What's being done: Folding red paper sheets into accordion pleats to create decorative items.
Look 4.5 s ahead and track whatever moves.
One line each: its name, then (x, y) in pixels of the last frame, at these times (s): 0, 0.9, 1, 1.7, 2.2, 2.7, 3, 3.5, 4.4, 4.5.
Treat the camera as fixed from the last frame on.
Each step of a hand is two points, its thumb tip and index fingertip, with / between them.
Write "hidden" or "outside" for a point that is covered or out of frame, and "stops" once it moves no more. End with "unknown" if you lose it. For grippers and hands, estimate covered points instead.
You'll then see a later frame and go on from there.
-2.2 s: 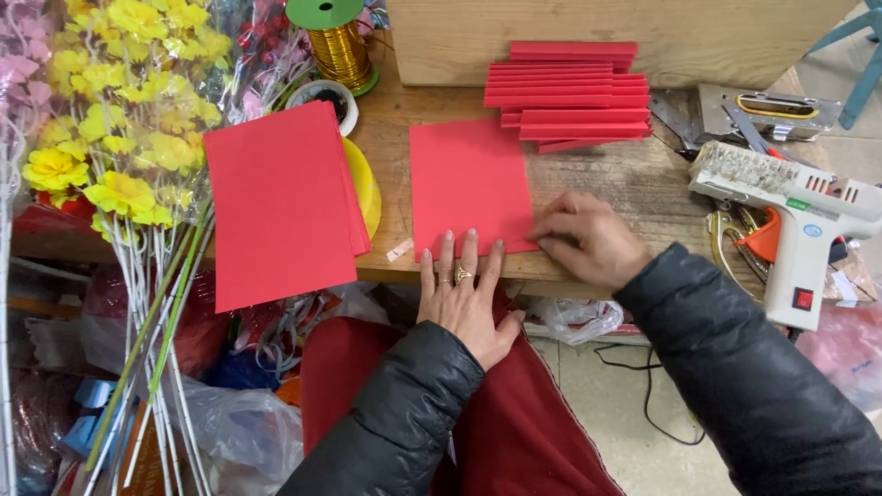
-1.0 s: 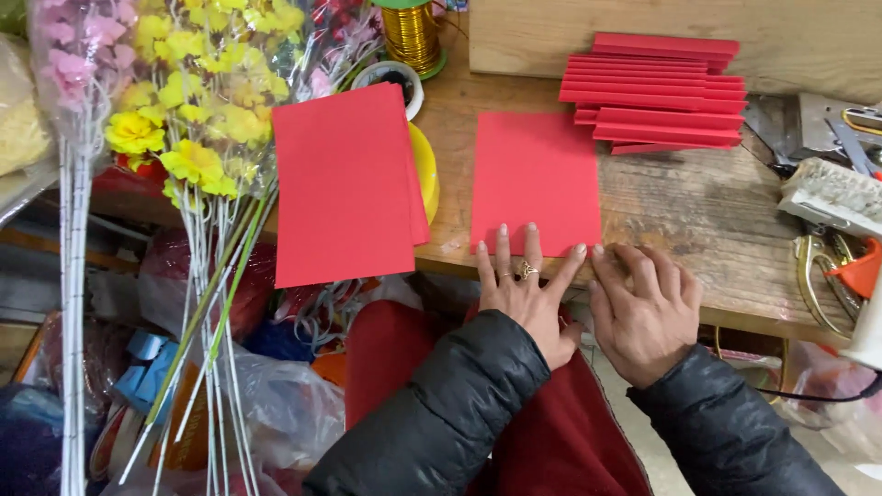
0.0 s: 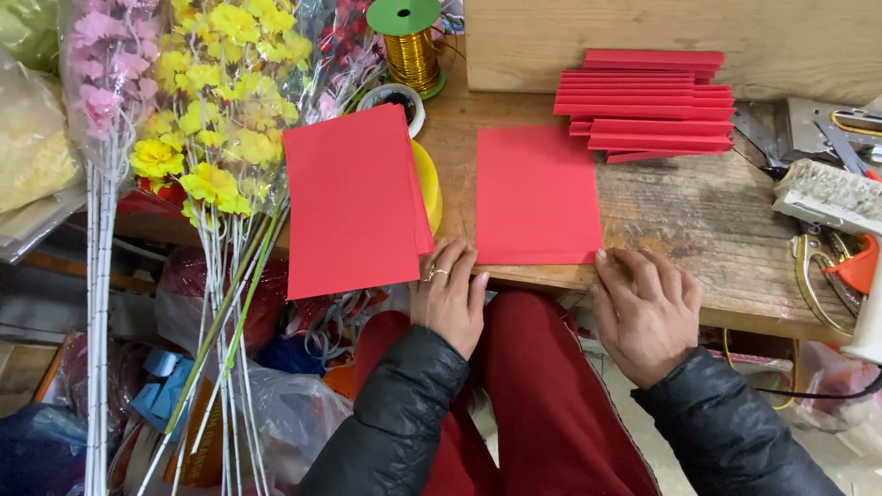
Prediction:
red paper sheet with pleated edge: (537, 194) (552, 195) (553, 194) (551, 195) (509, 183) stops
left hand: (486, 274)/(476, 252) (488, 277)/(504, 251) (487, 277)/(504, 251) (486, 279)/(504, 253) (502, 277)/(505, 252) (515, 270)/(506, 256) (517, 265)/(510, 244) (519, 265)/(511, 246) (524, 255)/(511, 247) (524, 256)/(511, 248)
right hand: (597, 287)/(598, 257) (511, 317)/(509, 270) (509, 315)/(509, 269) (510, 317)/(505, 272) (527, 301)/(527, 264) (538, 295)/(525, 261) (539, 286)/(527, 260) (569, 263)/(555, 240) (577, 242)/(574, 228) (584, 233)/(582, 218)

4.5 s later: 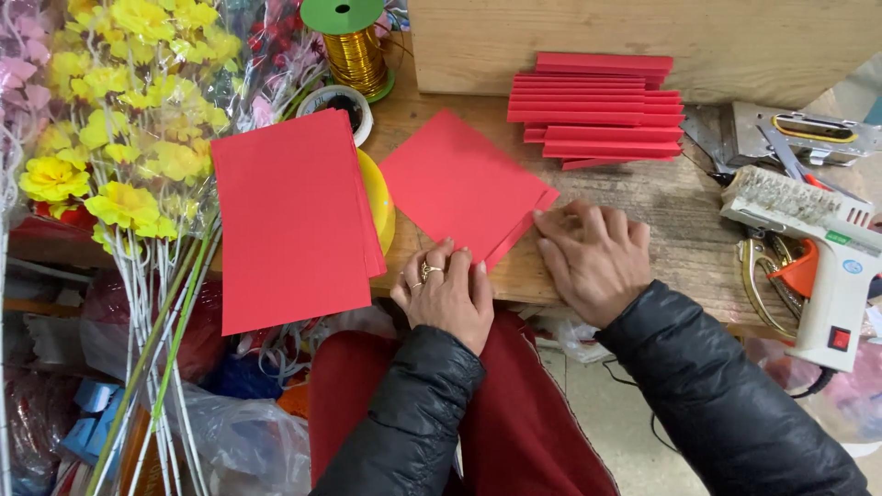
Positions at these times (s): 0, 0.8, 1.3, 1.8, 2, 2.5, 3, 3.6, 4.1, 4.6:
red paper sheet with pleated edge: (467, 189) (501, 235) (546, 251) (494, 274) (498, 231) (503, 205) stops
left hand: (481, 271)/(468, 262) (511, 325)/(503, 299) (511, 418)/(501, 375) (501, 352)/(497, 326) (484, 296)/(487, 281) (490, 268)/(496, 249) (506, 288)/(498, 256) (542, 332)/(502, 277) (544, 331)/(505, 272) (544, 333)/(511, 271)
right hand: (542, 245)/(539, 228) (573, 287)/(577, 277) (569, 329)/(567, 310) (561, 326)/(555, 316) (547, 297)/(543, 276) (543, 254)/(538, 245) (547, 266)/(538, 257) (549, 296)/(536, 263) (560, 297)/(561, 264) (568, 295)/(571, 264)

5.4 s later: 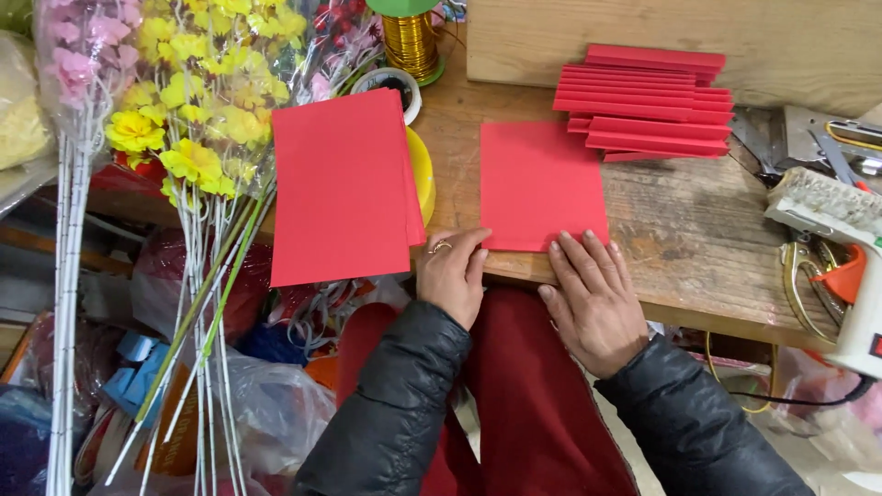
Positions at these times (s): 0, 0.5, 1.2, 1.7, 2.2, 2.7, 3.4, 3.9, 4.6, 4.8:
red paper sheet with pleated edge: (543, 186) (539, 185) (543, 186) (549, 184) (548, 186) (548, 185) (581, 213) (598, 203) (532, 208) (530, 201)
left hand: (485, 251)/(491, 233) (510, 274)/(498, 245) (532, 289)/(511, 246) (528, 286)/(512, 246) (564, 290)/(528, 241) (511, 284)/(477, 231) (599, 326)/(582, 258) (527, 336)/(482, 277) (523, 274)/(528, 262) (525, 257)/(524, 252)
right hand: (542, 290)/(548, 246) (518, 298)/(515, 253) (529, 293)/(521, 247) (540, 285)/(544, 240) (595, 289)/(606, 242) (594, 290)/(608, 242) (621, 304)/(584, 309) (658, 290)/(674, 261) (578, 280)/(575, 252) (574, 263)/(573, 247)

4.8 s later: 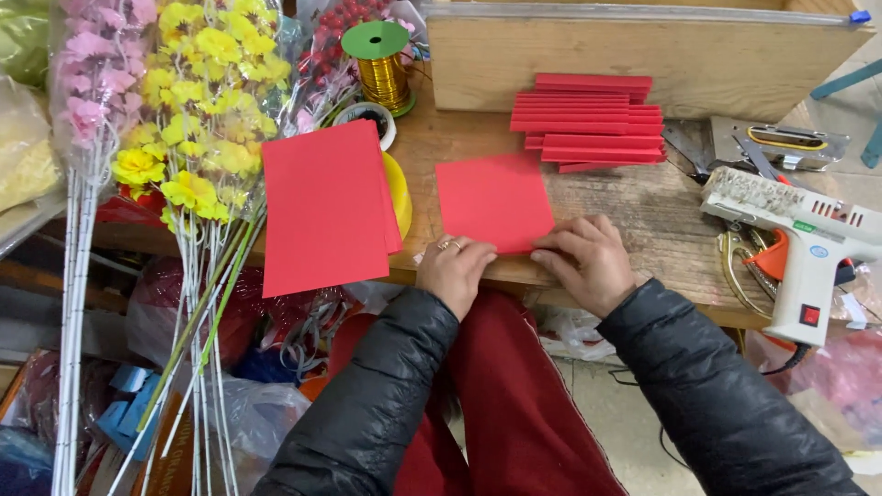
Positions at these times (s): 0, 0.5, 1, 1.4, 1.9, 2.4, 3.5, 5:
left hand: (494, 254)/(494, 250) (492, 255)/(488, 248) (493, 259)/(488, 256) (499, 274)/(492, 251) (506, 300)/(489, 251) (506, 304)/(487, 251) (473, 275)/(481, 248) (488, 310)/(463, 257)
right hand: (536, 255)/(534, 241) (534, 241)/(536, 232) (536, 247)/(536, 238) (531, 252)/(530, 244) (512, 281)/(504, 249) (540, 303)/(554, 230) (527, 305)/(505, 253) (574, 310)/(556, 246)

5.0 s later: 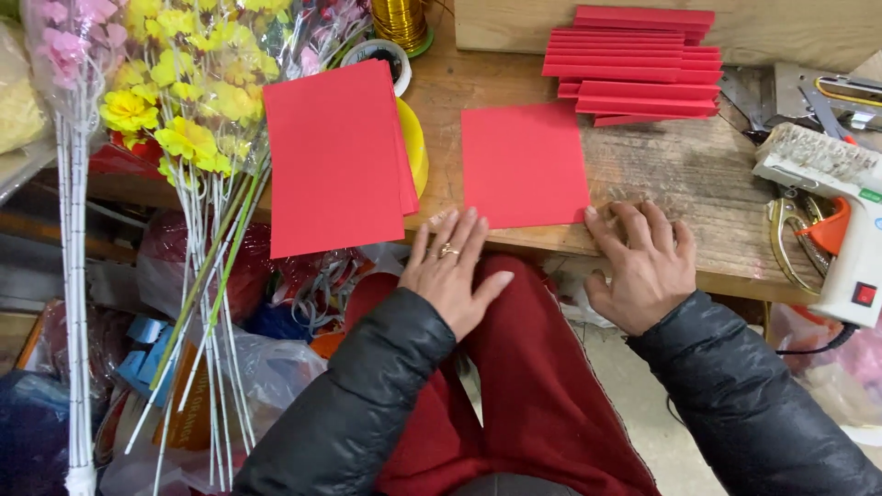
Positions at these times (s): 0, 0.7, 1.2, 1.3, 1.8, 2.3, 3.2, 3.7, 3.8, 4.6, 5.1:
red paper sheet with pleated edge: (524, 167) (538, 227) (517, 184) (516, 203) (529, 168) stops
left hand: (508, 279)/(482, 221) (562, 326)/(551, 303) (495, 285)/(432, 234) (516, 292)/(497, 242) (508, 215)/(514, 201) (511, 223)/(510, 216) (513, 224)/(511, 224) (509, 226)/(508, 225) (516, 230)/(517, 230) (547, 217)/(542, 209) (549, 218)/(540, 208)
right hand: (599, 280)/(586, 211) (576, 283)/(578, 281) (573, 225)/(555, 214) (566, 238)/(554, 230) (563, 213)/(560, 195) (563, 214)/(566, 206) (581, 221)/(573, 209) (585, 227)/(580, 218) (584, 225)/(579, 218) (586, 225)/(580, 220) (569, 212)/(580, 213)

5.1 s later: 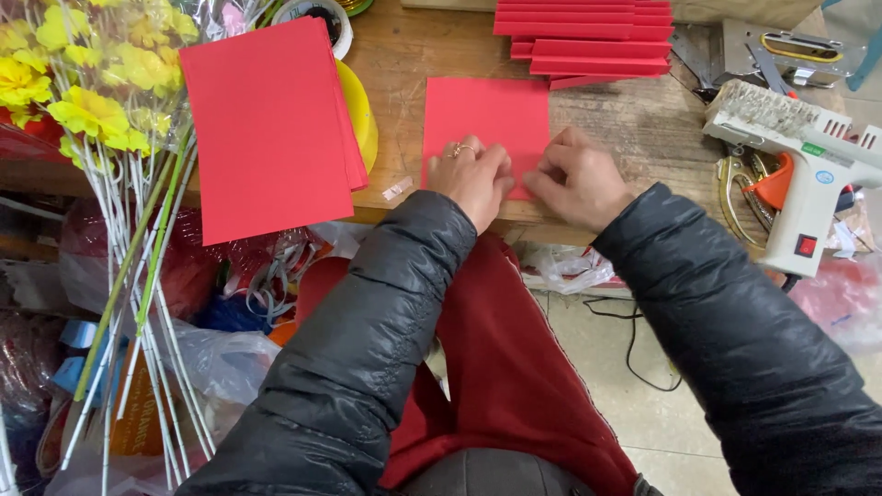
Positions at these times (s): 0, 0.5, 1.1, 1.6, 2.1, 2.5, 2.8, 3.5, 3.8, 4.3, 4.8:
red paper sheet with pleated edge: (487, 136) (484, 137) (484, 137) (484, 139) (483, 141) (481, 139) (467, 144) (468, 125) stops
left hand: (510, 184)/(500, 174) (500, 188)/(499, 176) (513, 186)/(500, 177) (457, 184)/(439, 173) (435, 178)/(426, 175) (416, 193)/(423, 180) (436, 215)/(440, 197) (432, 185)/(446, 157) (435, 183)/(447, 155) (442, 187)/(444, 156) (449, 201)/(443, 156)
right hand: (530, 176)/(541, 177) (521, 188)/(544, 190) (543, 177)/(571, 176) (530, 188)/(550, 181) (537, 186)/(549, 183) (557, 185)/(563, 168) (491, 192)/(482, 170) (463, 195)/(456, 186) (464, 196)/(458, 189) (462, 196)/(458, 187) (457, 187)/(459, 178)

